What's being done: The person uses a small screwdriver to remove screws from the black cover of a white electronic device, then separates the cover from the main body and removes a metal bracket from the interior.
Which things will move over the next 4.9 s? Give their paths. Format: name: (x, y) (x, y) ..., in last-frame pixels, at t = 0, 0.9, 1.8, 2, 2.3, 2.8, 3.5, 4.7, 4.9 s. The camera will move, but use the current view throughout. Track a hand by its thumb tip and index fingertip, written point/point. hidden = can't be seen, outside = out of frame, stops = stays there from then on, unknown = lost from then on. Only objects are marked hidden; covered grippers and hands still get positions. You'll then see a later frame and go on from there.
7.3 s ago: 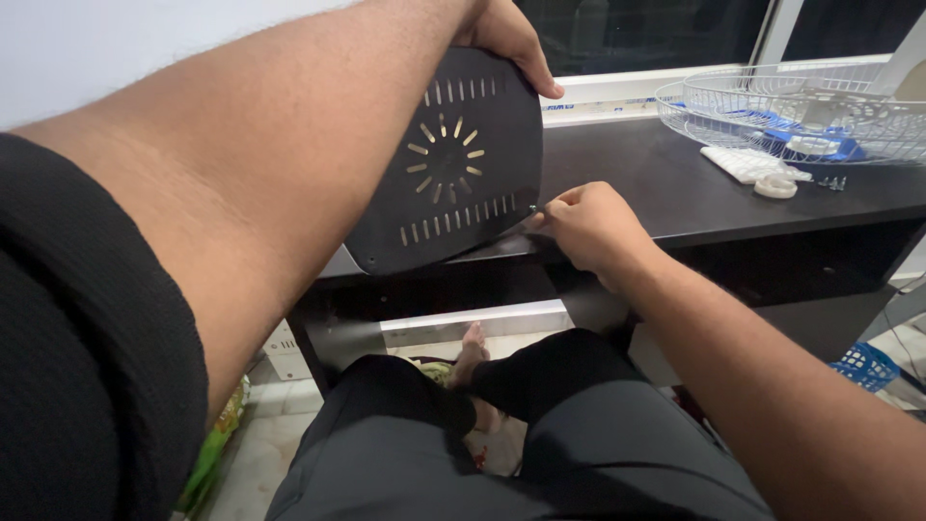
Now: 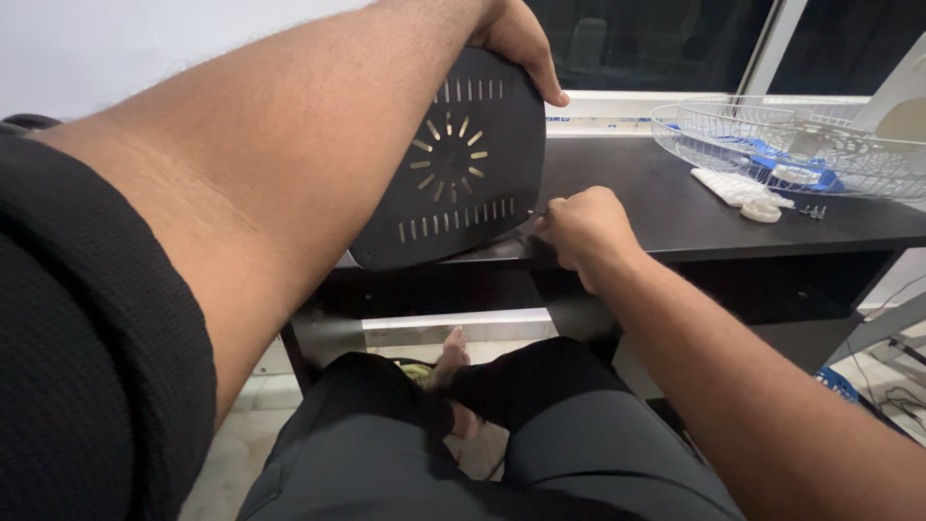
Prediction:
right hand: (551, 211)/(539, 229) (552, 211)/(549, 224) (543, 207)/(548, 212) (557, 203)/(552, 227) (548, 218)/(540, 219) (553, 216)/(545, 237) (556, 220)/(538, 232) (542, 209)/(540, 221) (546, 213)/(546, 213)

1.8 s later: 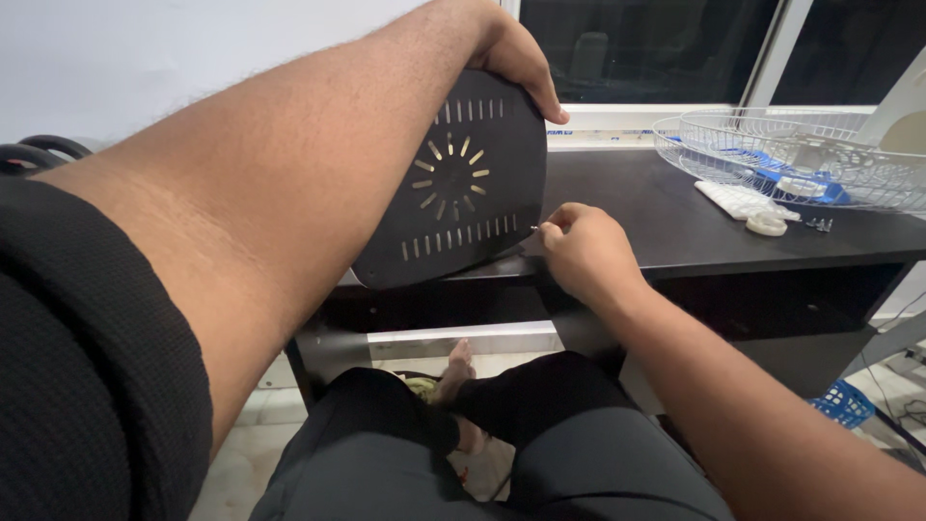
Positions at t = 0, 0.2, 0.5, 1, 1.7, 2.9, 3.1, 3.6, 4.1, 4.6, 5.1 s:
right hand: (545, 224)/(550, 228) (558, 220)/(554, 244) (549, 235)/(541, 236) (555, 233)/(547, 253) (557, 237)/(540, 249) (544, 226)/(542, 238) (548, 231)/(547, 229) (541, 228)/(541, 250) (539, 225)/(547, 234) (555, 225)/(557, 231) (523, 226)/(534, 233)

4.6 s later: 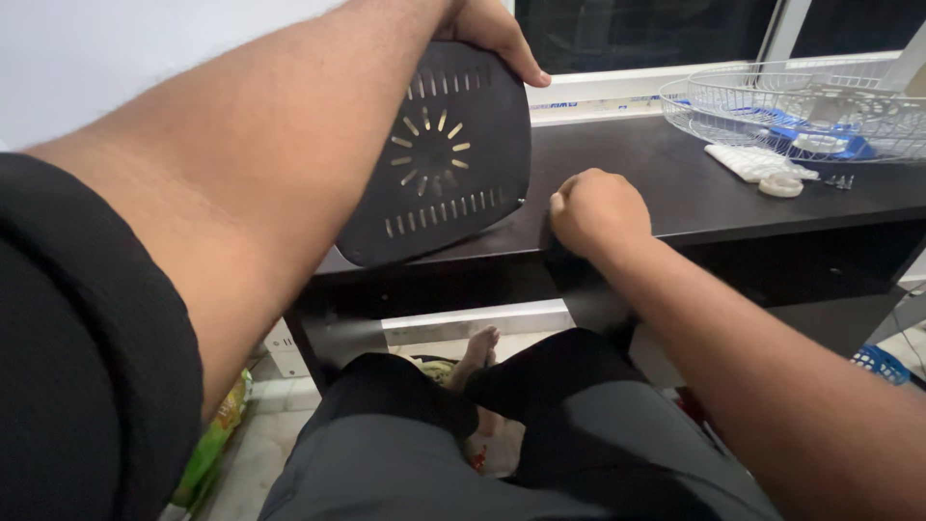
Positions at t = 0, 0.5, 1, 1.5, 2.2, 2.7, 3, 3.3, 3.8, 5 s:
left hand: (543, 90)/(506, 108) (545, 90)/(508, 107) (550, 93)/(514, 109) (552, 94)/(516, 109) (549, 97)/(515, 113) (545, 90)/(514, 101) (548, 88)/(515, 106) (548, 89)/(512, 108) (547, 92)/(512, 104) (548, 92)/(517, 92)
right hand: (557, 199)/(560, 205) (523, 201)/(535, 207) (518, 200)/(530, 209) (519, 197)/(533, 212) (526, 183)/(529, 207) (522, 202)/(537, 209) (514, 211)/(544, 215) (525, 196)/(531, 215) (525, 196)/(528, 220) (524, 202)/(538, 213)

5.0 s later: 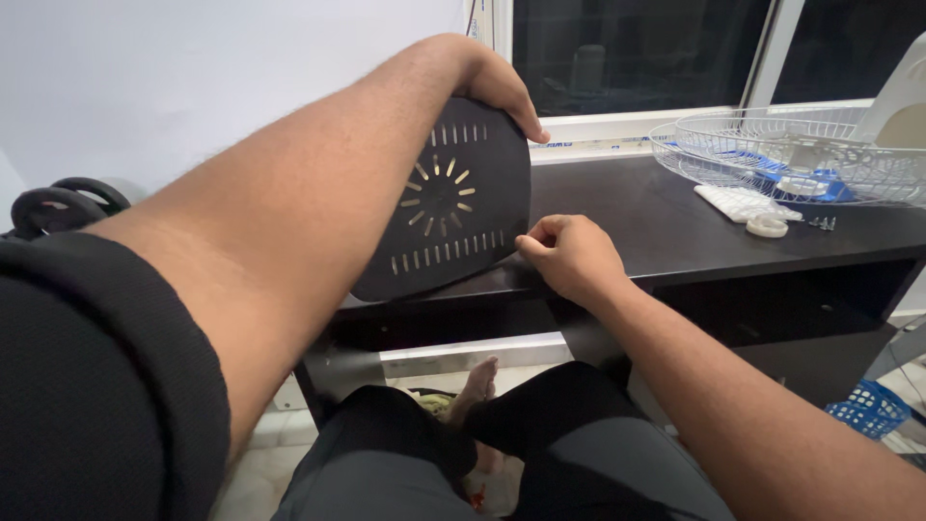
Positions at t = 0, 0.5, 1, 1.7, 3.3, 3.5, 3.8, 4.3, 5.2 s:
white device with black vented cover: (437, 195) (440, 197) (437, 195) (439, 195) hidden hidden (397, 229) stops
right hand: (521, 242)/(534, 252) (523, 242)/(534, 255) (522, 229)/(536, 243) (524, 255)/(531, 250) (574, 222)/(577, 231) (549, 252)/(560, 242) (536, 263)/(552, 250) stops

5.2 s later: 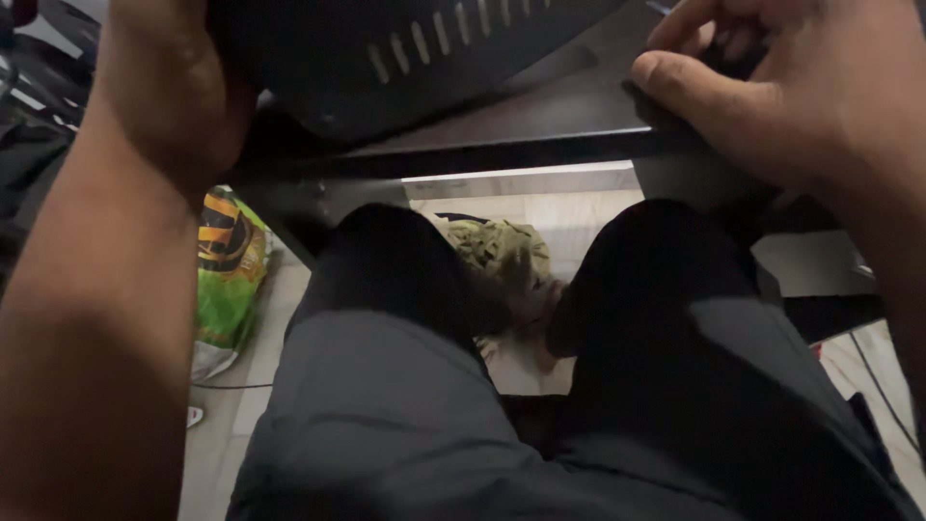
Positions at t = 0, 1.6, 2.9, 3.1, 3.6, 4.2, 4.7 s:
white device with black vented cover: (412, 22) (406, 29) outside outside outside outside outside
left hand: (248, 60)/outside (226, 60)/(250, 14) outside outside outside outside (355, 12)/outside
right hand: (643, 75)/(666, 50) (634, 74)/(662, 54) (705, 42)/(703, 23) (737, 12)/outside (694, 64)/(695, 48) (720, 56)/(714, 39) (722, 53)/(715, 47)

